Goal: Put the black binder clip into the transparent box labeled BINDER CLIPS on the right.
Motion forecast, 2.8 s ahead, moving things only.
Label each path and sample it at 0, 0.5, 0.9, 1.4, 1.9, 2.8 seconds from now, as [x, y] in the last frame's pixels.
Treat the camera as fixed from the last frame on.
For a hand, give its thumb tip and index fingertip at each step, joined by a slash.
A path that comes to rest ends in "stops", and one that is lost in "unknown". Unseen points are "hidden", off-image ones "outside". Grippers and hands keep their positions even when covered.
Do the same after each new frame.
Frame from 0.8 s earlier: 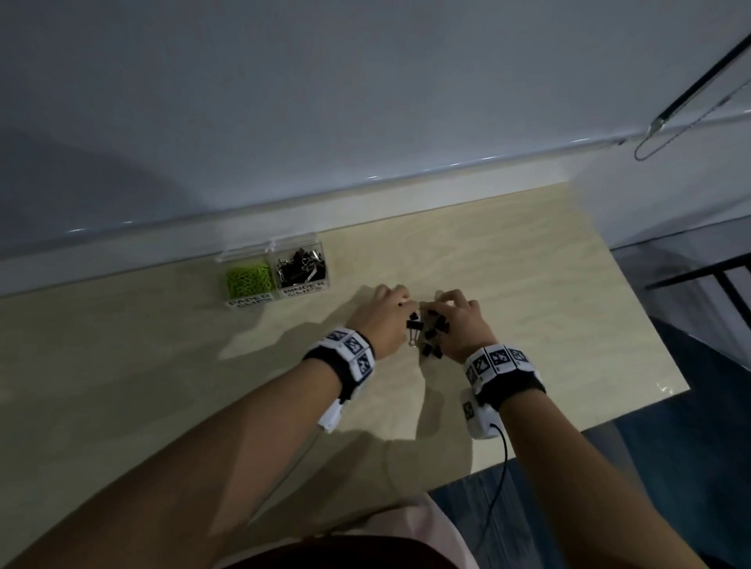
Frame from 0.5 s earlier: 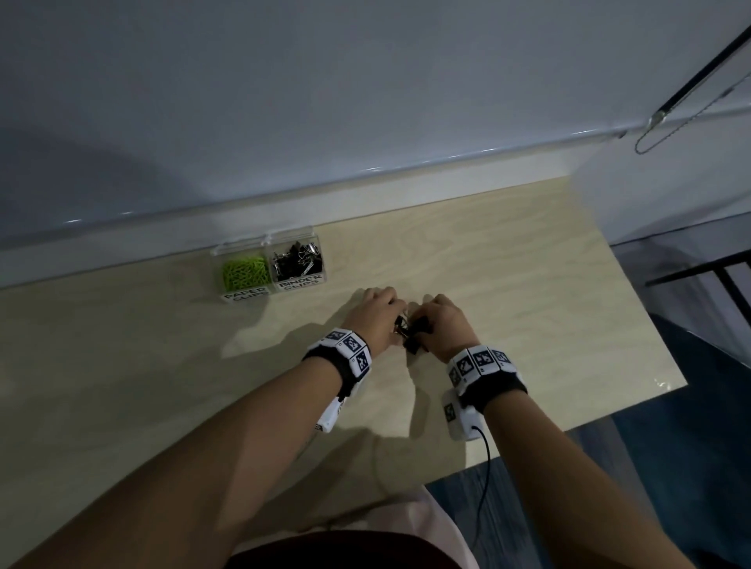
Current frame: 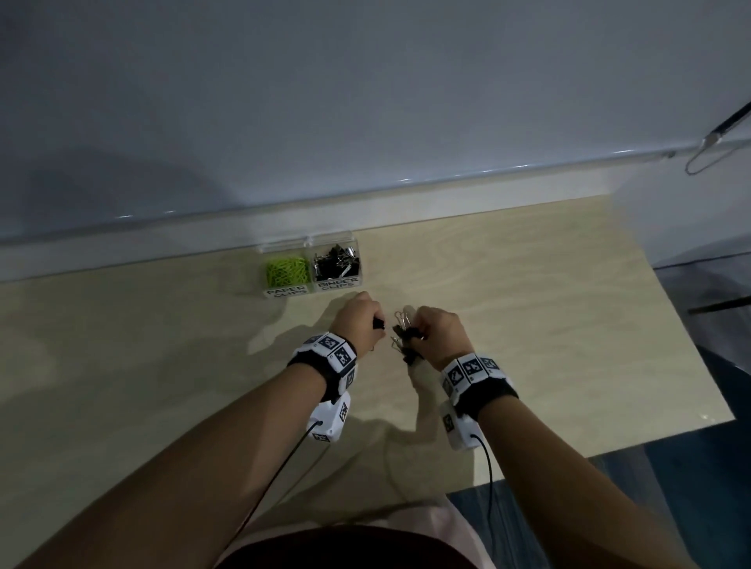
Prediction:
black binder clip: [378, 324] [323, 250] hidden hidden hidden hidden
black binder clip: [413, 333] [351, 256] hidden hidden hidden hidden
black binder clip: hidden hidden [402, 354] [402, 354] [395, 355] [386, 361]
left hand: [385, 332]/[382, 325] [336, 254]/[331, 248] [327, 271]/[332, 262] [371, 337]/[377, 330] [372, 351]/[371, 344] [376, 321]/[375, 320]
right hand: [413, 345]/[417, 334] [359, 266]/[363, 259] [394, 271]/[378, 265] [405, 342]/[403, 337] [393, 367]/[397, 348] [386, 377]/[376, 346]

